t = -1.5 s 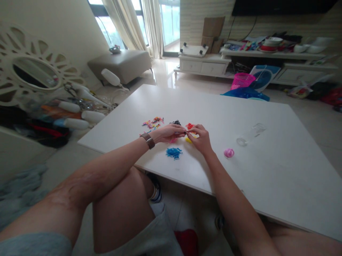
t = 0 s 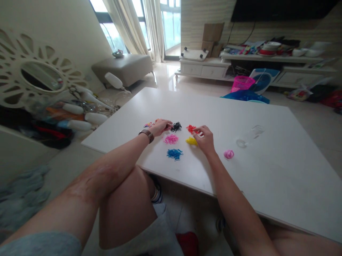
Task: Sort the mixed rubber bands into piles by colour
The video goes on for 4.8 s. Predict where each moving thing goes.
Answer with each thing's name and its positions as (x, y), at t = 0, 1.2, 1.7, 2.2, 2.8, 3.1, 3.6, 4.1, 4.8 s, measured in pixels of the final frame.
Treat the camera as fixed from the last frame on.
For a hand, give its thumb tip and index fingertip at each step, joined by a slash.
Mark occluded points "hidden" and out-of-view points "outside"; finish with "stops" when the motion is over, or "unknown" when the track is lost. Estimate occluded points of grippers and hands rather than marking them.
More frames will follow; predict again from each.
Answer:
red rubber band: hidden (188, 138) (198, 136) (199, 134) (198, 135) (198, 134) hidden hidden hidden
blue rubber band: hidden hidden hidden hidden hidden hidden (176, 133) (178, 134) (188, 135)
left hand: (173, 123)/(172, 124) (185, 141)/(191, 137) (176, 131)/(182, 127) (176, 131)/(181, 128) (177, 132)/(181, 128) (177, 132)/(182, 129) (177, 132)/(182, 129) (181, 130)/(185, 130) (185, 136)/(189, 133)
right hand: (194, 132)/(193, 132) (189, 134)/(188, 136) (199, 137)/(198, 137) (200, 137)/(198, 136) (199, 136)/(197, 138) (199, 135)/(196, 137) (204, 132)/(202, 137) (202, 129)/(201, 134) (190, 135)/(188, 135)

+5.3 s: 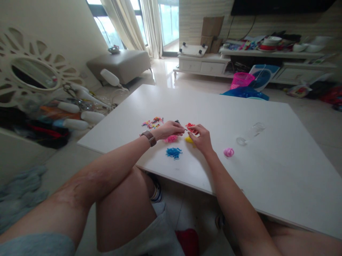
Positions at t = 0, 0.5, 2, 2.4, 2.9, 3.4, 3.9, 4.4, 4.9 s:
blue rubber band: (188, 131) (190, 131) (178, 145) (177, 152) hidden hidden hidden hidden hidden
left hand: (185, 131)/(184, 130) (174, 123)/(172, 124) (171, 116)/(173, 119) (152, 114)/(153, 113) (163, 133)/(163, 133) (152, 121)/(152, 118) (154, 126)/(154, 124) (158, 128)/(158, 128) (161, 121)/(157, 122)
right hand: (189, 132)/(188, 130) (190, 132)/(190, 132) (181, 145)/(180, 145) (179, 153)/(177, 154) (179, 146)/(179, 145) (183, 140)/(184, 140) (184, 138)/(185, 140) stops

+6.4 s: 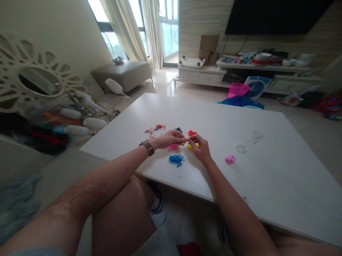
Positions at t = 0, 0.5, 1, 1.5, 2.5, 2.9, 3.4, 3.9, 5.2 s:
yellow rubber band: hidden hidden hidden (183, 144) (196, 143) hidden hidden hidden hidden
red rubber band: hidden hidden hidden hidden (183, 137) (186, 143) (189, 143) (199, 137) hidden
left hand: (187, 140)/(184, 140) (185, 140)/(182, 139) (183, 137)/(180, 137) (187, 140)/(184, 139) (184, 139)/(181, 139) (186, 144)/(185, 143) (188, 144)/(188, 143) (182, 136)/(181, 136) (156, 127)/(157, 125)
right hand: (189, 140)/(189, 141) (200, 141)/(200, 141) (197, 141)/(197, 142) (183, 146)/(180, 143) (197, 142)/(196, 143) (197, 140)/(196, 141) (191, 143)/(190, 143) (200, 137)/(200, 138) (202, 136)/(201, 138)

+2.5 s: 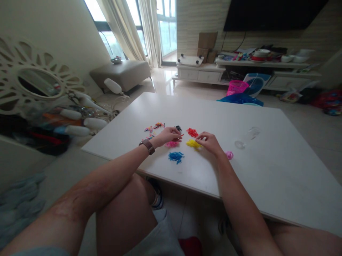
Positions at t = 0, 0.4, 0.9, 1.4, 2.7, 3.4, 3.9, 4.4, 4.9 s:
red rubber band: (182, 135) (186, 141) (188, 140) (199, 135) hidden hidden hidden hidden hidden
left hand: (184, 137)/(181, 136) (186, 141)/(185, 141) (188, 141)/(188, 141) (182, 134)/(181, 134) (156, 125)/(157, 124) (165, 133)/(167, 128) (158, 130)/(160, 127) (156, 127)/(154, 124) (155, 127)/(155, 124)
right hand: (196, 140)/(196, 141) (196, 137)/(196, 138) (191, 141)/(190, 140) (200, 134)/(199, 135) (202, 133)/(201, 136) (202, 134)/(201, 137) (209, 135)/(206, 138) (212, 141)/(208, 144) (214, 143)/(210, 147)

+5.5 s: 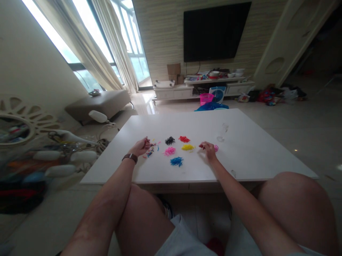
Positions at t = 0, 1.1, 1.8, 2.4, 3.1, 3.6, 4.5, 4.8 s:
small bunch of mixed rubber bands: (148, 144) (177, 149) (185, 152) (186, 153) (178, 148) (175, 147) (176, 150) (176, 150)
red rubber band: hidden hidden (187, 153) (188, 153) (190, 140) hidden hidden hidden
left hand: (148, 139)/(148, 140) (176, 149)/(179, 147) (189, 152)/(188, 153) (190, 154)/(189, 155) (178, 145)/(180, 146) (174, 147)/(177, 145) (178, 151)/(179, 149) (177, 150)/(179, 149)
right hand: (202, 143)/(200, 147) (198, 147)/(199, 150) (187, 155)/(186, 154) (188, 155)/(187, 155) (191, 141)/(190, 142) (185, 141)/(184, 141) (178, 151)/(177, 151) (178, 151)/(177, 151)

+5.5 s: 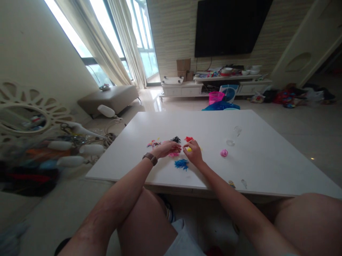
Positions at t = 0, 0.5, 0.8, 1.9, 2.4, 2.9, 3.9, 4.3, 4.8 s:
small bunch of mixed rubber bands: (178, 149) (170, 143) (175, 144) (179, 142) (178, 143) (170, 141) (180, 145) (179, 148) (181, 146)
pink rubber band: (184, 148) (175, 150) hidden hidden hidden hidden hidden hidden hidden
black rubber band: hidden hidden hidden (181, 143) (180, 143) (173, 141) hidden hidden hidden
red rubber band: hidden hidden hidden hidden hidden hidden (181, 144) (181, 146) (192, 140)
left hand: (180, 146)/(180, 147) (169, 142)/(171, 141) (176, 144)/(177, 143) (183, 142)/(181, 142) (181, 146)/(180, 144) (173, 140)/(171, 139) (185, 148)/(182, 148) (185, 150)/(182, 147) (183, 143)/(181, 144)
right hand: (184, 147)/(184, 149) (176, 151)/(176, 152) (179, 148)/(179, 149) (183, 144)/(182, 144) (183, 144)/(182, 145) (181, 146)/(180, 145) (182, 146)/(179, 146) (183, 147)/(180, 148) (193, 140)/(192, 142)

